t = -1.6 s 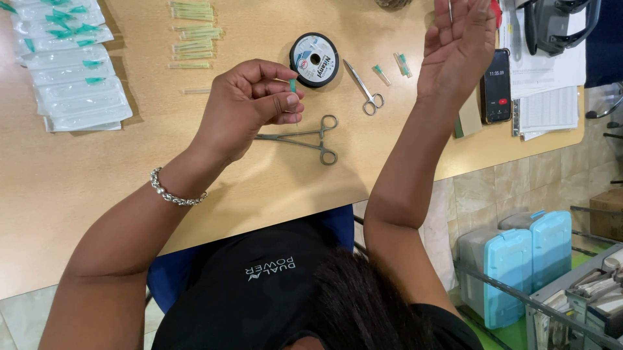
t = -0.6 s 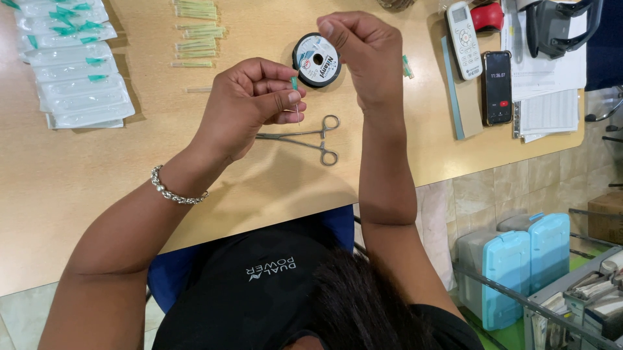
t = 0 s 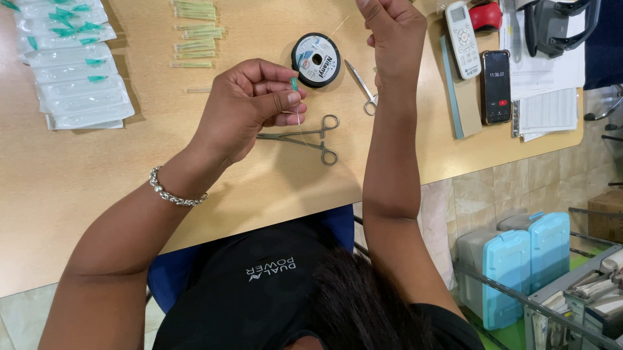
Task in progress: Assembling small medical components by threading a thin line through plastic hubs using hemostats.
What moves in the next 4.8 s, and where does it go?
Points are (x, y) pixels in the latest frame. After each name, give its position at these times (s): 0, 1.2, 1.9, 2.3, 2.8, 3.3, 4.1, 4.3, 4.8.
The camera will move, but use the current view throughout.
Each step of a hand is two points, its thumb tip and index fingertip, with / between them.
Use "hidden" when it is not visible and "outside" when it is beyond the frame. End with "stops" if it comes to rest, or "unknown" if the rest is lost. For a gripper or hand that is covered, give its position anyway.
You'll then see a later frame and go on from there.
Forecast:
steel hemostat: (297, 139) (297, 139) (298, 135) (297, 133) (292, 137) (288, 119) (295, 122) (305, 129) (311, 128)
green plastic needle hub: (294, 84) (233, 27) (233, 32) (234, 31) (248, 45) (265, 60) (280, 65) hidden hidden
thin metal needle: (298, 114) hidden (267, 50) (270, 47) (279, 52) (289, 62) (296, 66) (305, 72) (310, 75)
left hand: (298, 97)/(293, 80) (242, 37)/(234, 28) (243, 36)/(228, 34) (244, 36)/(230, 34) (256, 50)/(244, 49) (272, 66)/(260, 65) (277, 65)/(281, 62) (288, 69)/(293, 66) (295, 69)/(301, 75)
right hand: outside/(361, 12) (353, 91)/(355, 77) (334, 151)/(324, 127) (338, 148)/(331, 134) (281, 205)/(279, 169) (275, 181)/(276, 164) (293, 184)/(287, 178) (312, 190)/(294, 187) (316, 190)/(298, 186)

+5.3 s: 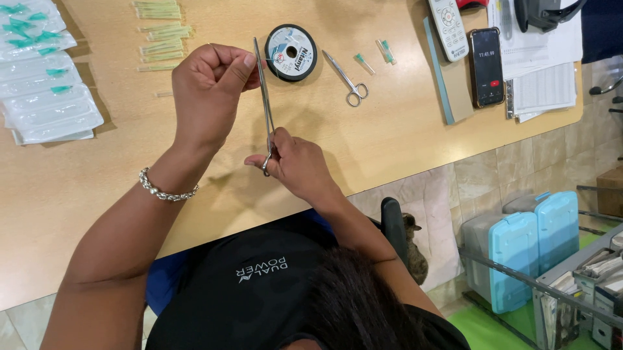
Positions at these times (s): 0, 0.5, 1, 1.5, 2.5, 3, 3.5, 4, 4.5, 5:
steel hemostat: (267, 112) (265, 119) (274, 126) (280, 129) (263, 139) stops
green plastic needle hub: hidden hidden hidden (237, 51) (285, 110) (234, 100) (181, 90) (126, 79) stops
thin metal needle: (268, 59) (267, 61) (199, 4) (242, 46) (308, 108) hidden hidden hidden hidden (258, 116)
left hand: (252, 55)/(254, 63) (250, 58)/(256, 62) (176, 9)/(185, 15) (230, 52)/(238, 48) (286, 109)/(289, 110) (182, 56)/(183, 56) (88, 80)/(106, 74) (238, 113)/(227, 114) (239, 122)/(239, 114) (258, 125)/(256, 117)
right hand: (247, 163)/(278, 151) (255, 180)/(272, 162) (308, 158)/(307, 134) (320, 153)/(312, 128) (292, 113)/(295, 102) (426, 81)/(436, 77) (411, 63)/(422, 52) (254, 99)/(266, 113) (264, 110)/(264, 95) (265, 98)/(263, 98)

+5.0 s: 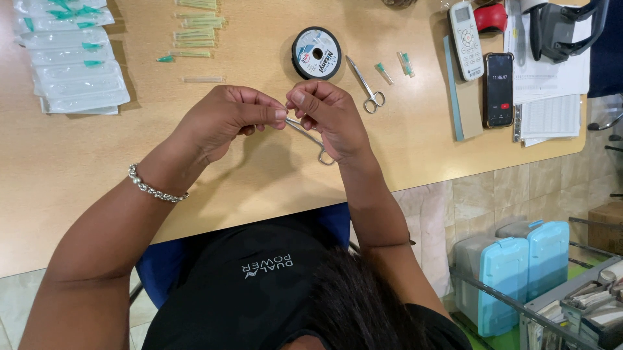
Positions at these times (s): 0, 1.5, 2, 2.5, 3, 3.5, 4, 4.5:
left hand: (286, 118)/(283, 110) (289, 114)/(285, 112) (289, 114)/(285, 112) (278, 100)/(273, 97) (261, 77)/(261, 76) (268, 79)/(266, 75) (297, 108)/(292, 104) (295, 108)/(291, 104)
right hand: (295, 94)/(292, 94) (289, 94)/(291, 101) (290, 91)/(290, 98) (307, 129)/(303, 116) (335, 158)/(332, 131) (320, 212)/(302, 180) (347, 192)/(282, 177) (345, 190)/(288, 184)

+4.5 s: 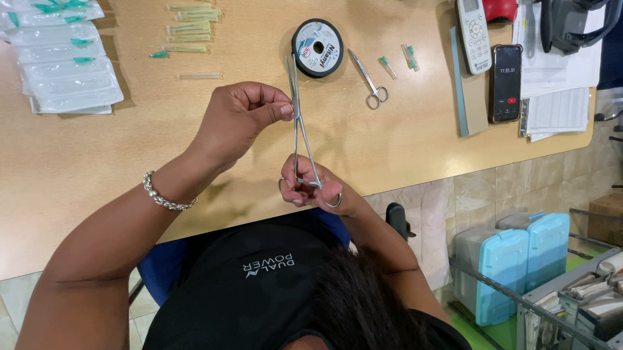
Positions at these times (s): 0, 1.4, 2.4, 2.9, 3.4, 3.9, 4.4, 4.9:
steel hemostat: (301, 134) (299, 140) (306, 131) (309, 131) (314, 146) stops
thin metal needle: (294, 105) (286, 79) (298, 93) (291, 86) (291, 90) (292, 96) stops
left hand: (294, 107)/(290, 102) (284, 87)/(283, 89) (289, 102)/(292, 95) (283, 94)/(286, 91) (284, 95)/(286, 94) (285, 106)/(288, 100) stops
right hand: (347, 192)/(288, 184) (345, 199)/(281, 191) (346, 179)/(301, 188) (354, 183)/(299, 184) (329, 215)/(322, 193) (323, 208)/(327, 197) (319, 208)/(328, 198) (316, 206)/(324, 196)

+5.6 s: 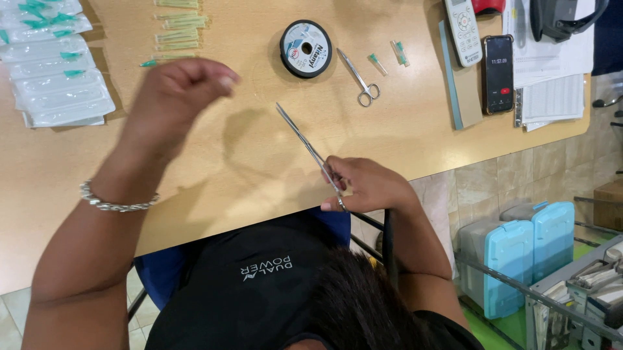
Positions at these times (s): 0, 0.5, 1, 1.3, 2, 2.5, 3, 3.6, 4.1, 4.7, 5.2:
steel hemostat: (311, 151) (319, 45) (305, 37) stops
thin nylon thread: hidden hidden hidden hidden hidden hidden (249, 126) (269, 151) (270, 150) (259, 116) (263, 118)
left hand: (231, 80)/(232, 75) (178, 43)/(177, 45) (261, 94)/(264, 93) (271, 108)/(279, 100) (281, 133)/(286, 128) (271, 112)/(275, 105) (257, 140)/(260, 124) (260, 161)/(264, 157) (265, 158)/(275, 138) (265, 137)/(266, 113) (253, 128)/(268, 118)
right hand: (325, 209)/(333, 184) (332, 88)/(345, 60) (323, 86)/(333, 52) (334, 79)/(342, 48) (293, 100)/(289, 104) (279, 133)/(279, 131) (266, 165)/(265, 159) (276, 136)/(272, 132) (275, 124)/(272, 121) (268, 122)/(269, 121) (270, 119)/(270, 125)

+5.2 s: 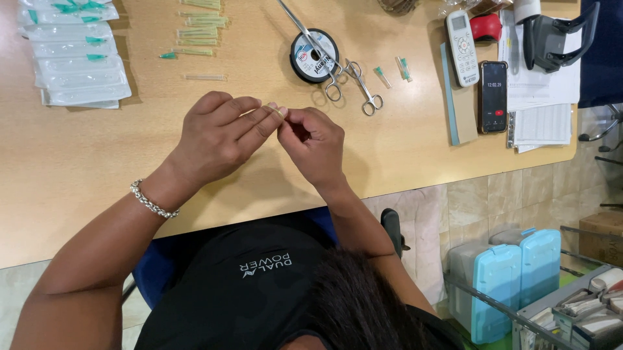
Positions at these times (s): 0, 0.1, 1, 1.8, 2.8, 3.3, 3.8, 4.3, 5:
thin nylon thread: (276, 112) (276, 112) (264, 144) hidden hidden (274, 110) (274, 110) (272, 115) (287, 127)
clear plastic needle cap: (205, 77) (205, 77) (205, 77) (205, 77) (236, 93) (253, 102) (264, 107) (269, 115) (286, 127)
left hand: (268, 120)/(282, 112) (267, 119)/(281, 112) (259, 151)/(262, 119) (264, 126)/(250, 101) (223, 88)/(219, 73) (247, 95)/(251, 98) (259, 100)/(265, 102) (259, 101)/(269, 110) (281, 126)/(292, 124)
right hand: (282, 114)/(282, 120) (283, 114)/(282, 120) (269, 142)/(268, 140) (255, 132)/(254, 108) (276, 116)/(272, 120) (284, 108)/(278, 114) (285, 106)/(279, 112) (274, 118)/(277, 103) (294, 129)/(296, 121)

